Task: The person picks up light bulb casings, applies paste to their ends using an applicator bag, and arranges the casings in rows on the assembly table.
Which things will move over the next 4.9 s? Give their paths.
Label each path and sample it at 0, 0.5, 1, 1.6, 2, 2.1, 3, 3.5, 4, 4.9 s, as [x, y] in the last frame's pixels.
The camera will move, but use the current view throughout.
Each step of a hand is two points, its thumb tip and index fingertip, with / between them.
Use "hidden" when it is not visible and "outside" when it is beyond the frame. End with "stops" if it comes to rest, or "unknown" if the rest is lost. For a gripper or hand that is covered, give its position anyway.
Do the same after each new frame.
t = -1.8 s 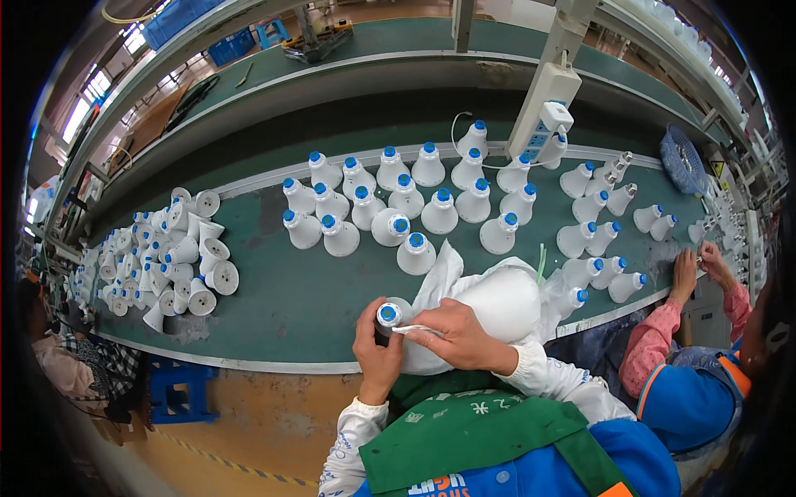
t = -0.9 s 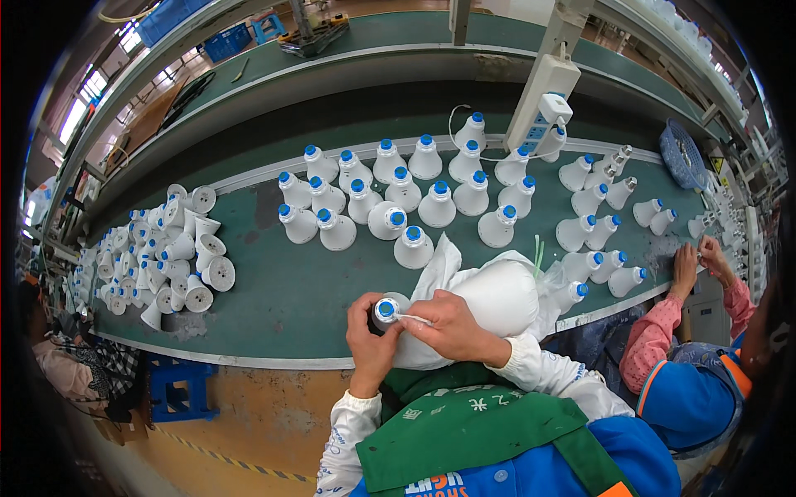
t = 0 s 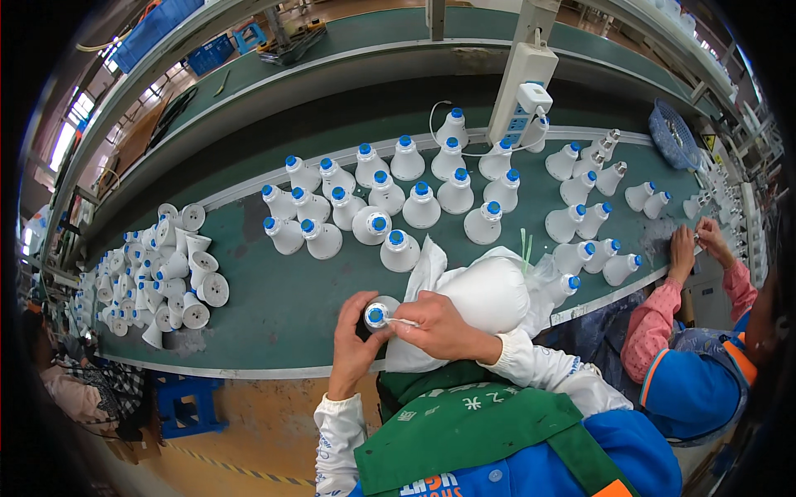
white bulb casing with blue tip: [379, 314] [378, 314] [379, 315] [379, 314] [378, 311] [378, 309] [548, 183] stops
white bulb casing with blue tip: [399, 250] [399, 250] [399, 250] [399, 250] [399, 250] [399, 250] [399, 250] [399, 250] [403, 249] [377, 320]
left hand: [392, 330]/[373, 299] [390, 332]/[374, 305] [390, 334]/[377, 302] [387, 332]/[376, 299] [386, 328]/[376, 302] [378, 325]/[367, 298] [548, 191]/[543, 163] [364, 233]/[368, 203] [407, 266]/[390, 234] [388, 326]/[366, 311]
right hand: [397, 329]/[403, 328] [396, 329]/[400, 328] [397, 329]/[400, 327] [396, 329]/[398, 326] [392, 330]/[398, 326] [392, 330]/[398, 326] [402, 362]/[377, 324] [397, 341]/[392, 339] [399, 346]/[406, 338] [396, 346]/[403, 341]

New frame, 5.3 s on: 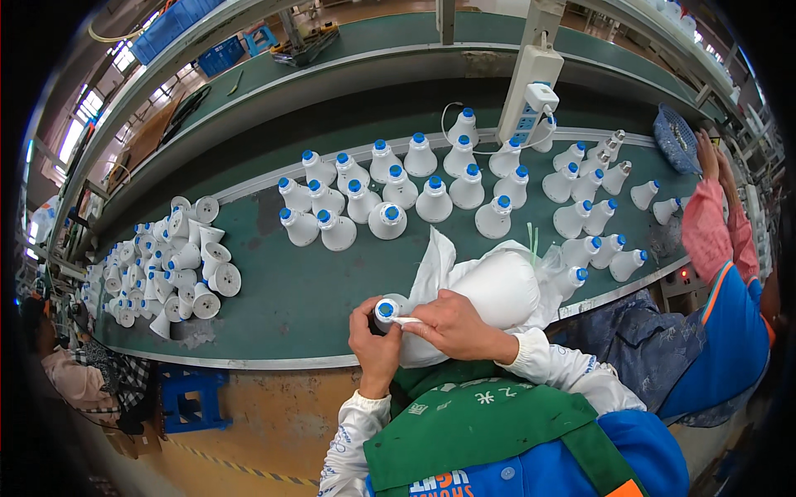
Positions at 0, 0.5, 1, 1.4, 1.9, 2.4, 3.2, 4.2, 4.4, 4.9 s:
white bulb casing with blue tip: [391, 311] [389, 310] [388, 309] [389, 309] [390, 309] [388, 308] [390, 308] [365, 297] [358, 256] [547, 210]
left hand: [398, 320]/[379, 301] [399, 322]/[382, 299] [397, 324]/[381, 297] [399, 327]/[383, 298] [398, 326]/[386, 295] [395, 329]/[378, 295] [396, 330]/[384, 296] [363, 310]/[353, 284] [364, 276]/[353, 241] [547, 220]/[550, 192]
right hand: [409, 330]/[419, 329] [407, 327]/[421, 327] [409, 327]/[422, 326] [408, 326]/[419, 326] [408, 326]/[419, 325] [407, 326]/[419, 326] [409, 324]/[419, 324] [404, 323]/[414, 323] [396, 324]/[407, 326] [389, 350]/[371, 313]

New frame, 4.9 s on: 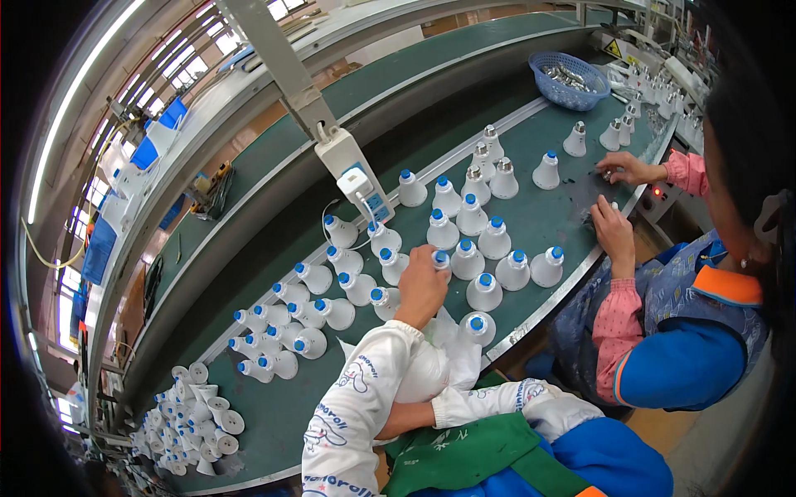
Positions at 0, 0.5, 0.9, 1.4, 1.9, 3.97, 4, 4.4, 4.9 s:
white paste applicator bag: [420, 372] [408, 367] [413, 366] [404, 370] stops
white bulb casing with blue tip: [386, 302] [389, 302] [310, 372] [343, 410] stops
left hand: [444, 273]/[433, 247] [390, 313]/[383, 283] [317, 383]/[302, 361] [355, 415]/[338, 402] [357, 416]/[339, 401] [358, 427]/[338, 399] stops
right hand: [353, 439]/[331, 416] [345, 429]/[357, 424] [353, 426]/[365, 421] stops

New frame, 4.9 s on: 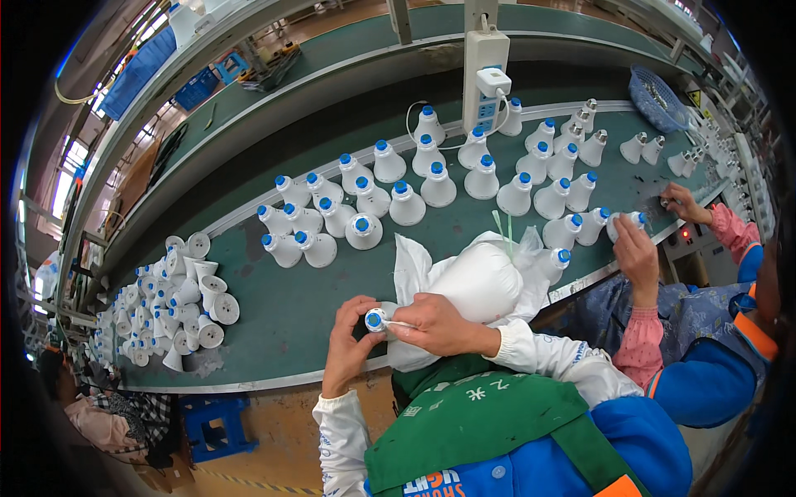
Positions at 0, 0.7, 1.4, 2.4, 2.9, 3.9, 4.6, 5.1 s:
white bulb casing with blue tip: [379, 318] [349, 270] [527, 212] stops
white bulb casing with blue tip: [481, 178] [481, 178] [481, 178] [339, 276] [383, 315] stops
left hand: [383, 338]/[377, 306] [349, 289]/[335, 257] [518, 222]/[516, 193] [336, 285]/[317, 266] [383, 332]/[373, 308] [382, 340]/[377, 313] [382, 333]/[372, 310] [385, 333]/[374, 310]
right hand: [395, 331]/[406, 331] [387, 338]/[400, 335] [378, 346]/[367, 327] [391, 344]/[402, 339] [399, 334]/[405, 336] [400, 329]/[410, 342] [398, 337]/[404, 336] [397, 335]/[404, 334]

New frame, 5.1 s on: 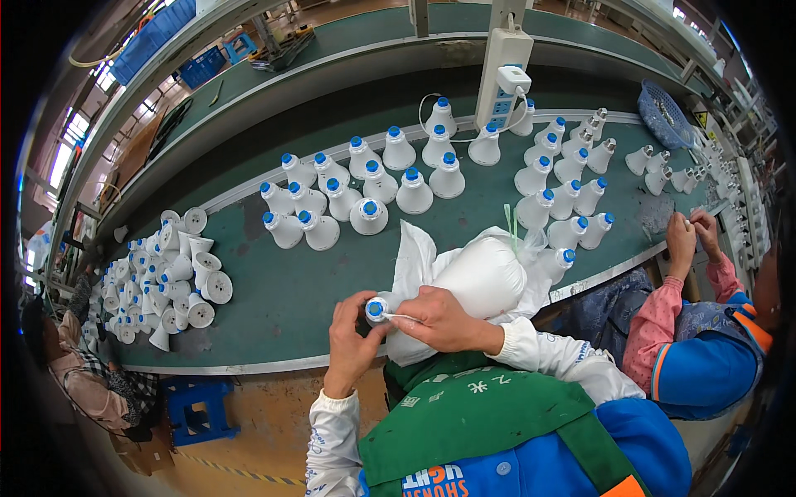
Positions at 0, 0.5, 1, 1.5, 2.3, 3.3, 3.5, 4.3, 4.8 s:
white bulb casing with blue tip: [381, 308] [381, 308] [381, 308] [380, 307] [380, 307] [381, 303] [381, 304] [369, 297] [491, 195]
left hand: [383, 323]/[374, 298] [387, 327]/[373, 298] [386, 328]/[374, 297] [387, 329]/[374, 295] [383, 329]/[372, 292] [387, 324]/[378, 294] [384, 325]/[380, 293] [367, 313]/[356, 283] [492, 210]/[482, 178]
right hand: [397, 325]/[404, 325] [396, 324]/[404, 324] [396, 323]/[403, 324] [394, 322]/[403, 322] [393, 321]/[404, 321] [397, 319]/[400, 318] [396, 315]/[399, 316] [392, 321]/[400, 321] [378, 329]/[387, 329]

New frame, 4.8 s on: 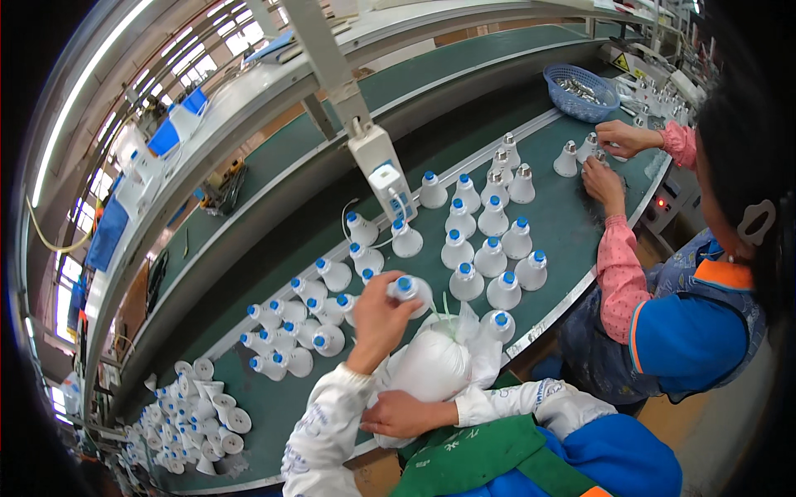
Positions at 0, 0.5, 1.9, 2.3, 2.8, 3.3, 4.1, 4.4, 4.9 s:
white bulb casing with blue tip: [409, 293] [429, 258] stops
white bulb casing with blue tip: [405, 239] [405, 239] [384, 239] [318, 400] [363, 409] stops
left hand: [415, 306]/[397, 280] [413, 273]/[399, 249] [383, 245]/[369, 223] [325, 404]/[302, 381] [371, 415]/[353, 403] [375, 417]/[355, 401] stops

